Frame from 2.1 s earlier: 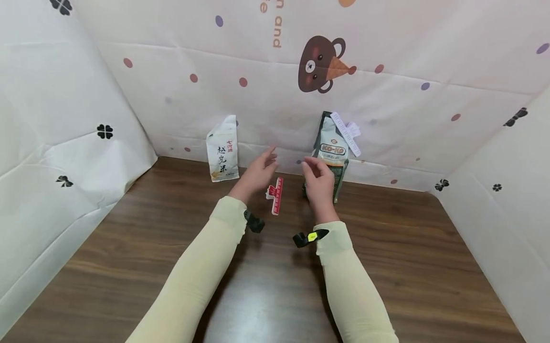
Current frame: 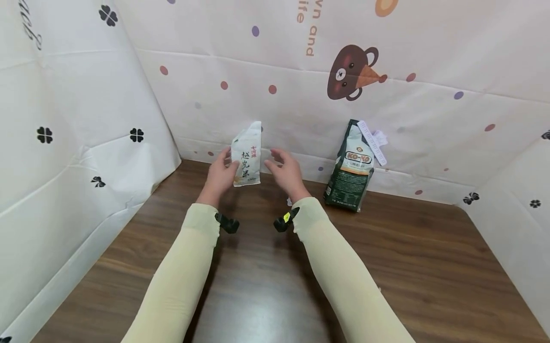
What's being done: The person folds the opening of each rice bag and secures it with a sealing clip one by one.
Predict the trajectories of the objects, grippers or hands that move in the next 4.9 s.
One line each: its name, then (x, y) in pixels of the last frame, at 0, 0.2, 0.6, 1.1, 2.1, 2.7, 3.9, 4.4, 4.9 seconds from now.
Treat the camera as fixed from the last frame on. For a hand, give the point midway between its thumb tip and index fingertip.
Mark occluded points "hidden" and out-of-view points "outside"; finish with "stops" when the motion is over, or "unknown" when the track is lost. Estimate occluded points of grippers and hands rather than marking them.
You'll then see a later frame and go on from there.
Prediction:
white rice bag: (247, 157) (247, 157) (247, 157) (248, 159) (251, 173) (266, 178) (317, 197) (335, 203) (336, 206)
left hand: (234, 153) (231, 152) (231, 151) (234, 150) (243, 153) (257, 158) (308, 176) (328, 183) (330, 188)
right hand: (269, 154) (267, 151) (263, 146) (258, 140) (260, 144) (277, 148) (331, 165) (351, 175) (352, 180)

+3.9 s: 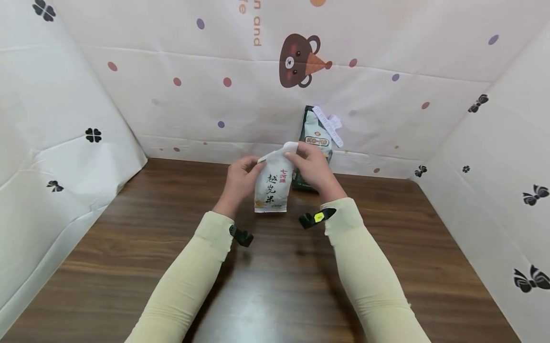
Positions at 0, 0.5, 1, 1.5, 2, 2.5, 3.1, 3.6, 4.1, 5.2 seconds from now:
white rice bag: (273, 181) (290, 186) (293, 189) stops
left hand: (266, 163) (286, 168) (289, 173) (286, 172) (289, 173) (288, 171) (290, 176) (289, 176) (289, 174) (268, 165)
right hand: (286, 150) (306, 158) (308, 164) (302, 158) (297, 164) (295, 161) (300, 166) stops

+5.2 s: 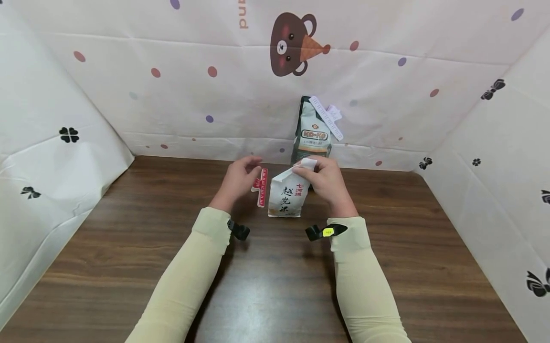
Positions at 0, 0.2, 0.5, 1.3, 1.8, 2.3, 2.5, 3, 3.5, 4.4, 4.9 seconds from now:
red sealing clip: (261, 187) (261, 187) (261, 187) (262, 187) (263, 187) (265, 190) (263, 190) (259, 187) (256, 182) (251, 184) (249, 185)
left hand: (262, 163) (261, 164) (260, 166) (259, 175) (257, 181) (259, 185) (259, 182) (257, 178) (253, 178) (247, 178) (245, 180)

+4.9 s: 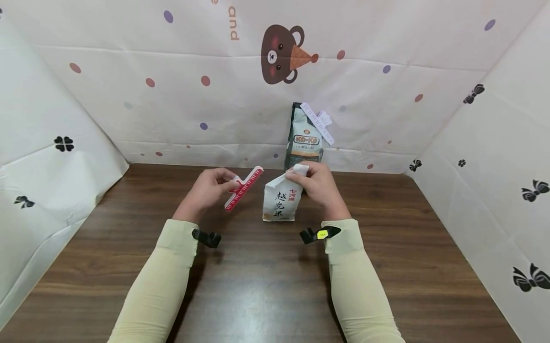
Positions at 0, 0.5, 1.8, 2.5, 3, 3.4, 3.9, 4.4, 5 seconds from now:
red sealing clip: (243, 189) (243, 195) (252, 196) (257, 193) (259, 191) (262, 189) (265, 188) (269, 186) (274, 184)
left hand: (238, 184) (238, 190) (248, 192) (253, 188) (255, 187) (258, 185) (261, 183) (265, 181) (270, 179)

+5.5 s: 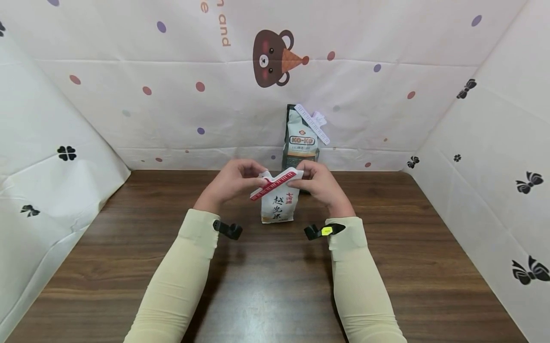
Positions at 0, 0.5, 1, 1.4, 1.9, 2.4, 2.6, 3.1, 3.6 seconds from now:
white rice bag: (279, 199) (279, 199) (279, 197) (279, 197) (279, 197) (275, 193) (270, 189) (253, 173) (246, 161)
red sealing clip: (272, 183) (273, 182) (272, 181) (272, 181) (272, 181) (267, 174) (261, 169) (246, 152) (238, 142)
left hand: (268, 179) (267, 178) (267, 192) (270, 198) (270, 198) (265, 194) (259, 190) (243, 173) (237, 161)
right hand: (293, 180) (293, 180) (292, 179) (291, 178) (290, 195) (285, 191) (281, 188) (264, 169) (255, 157)

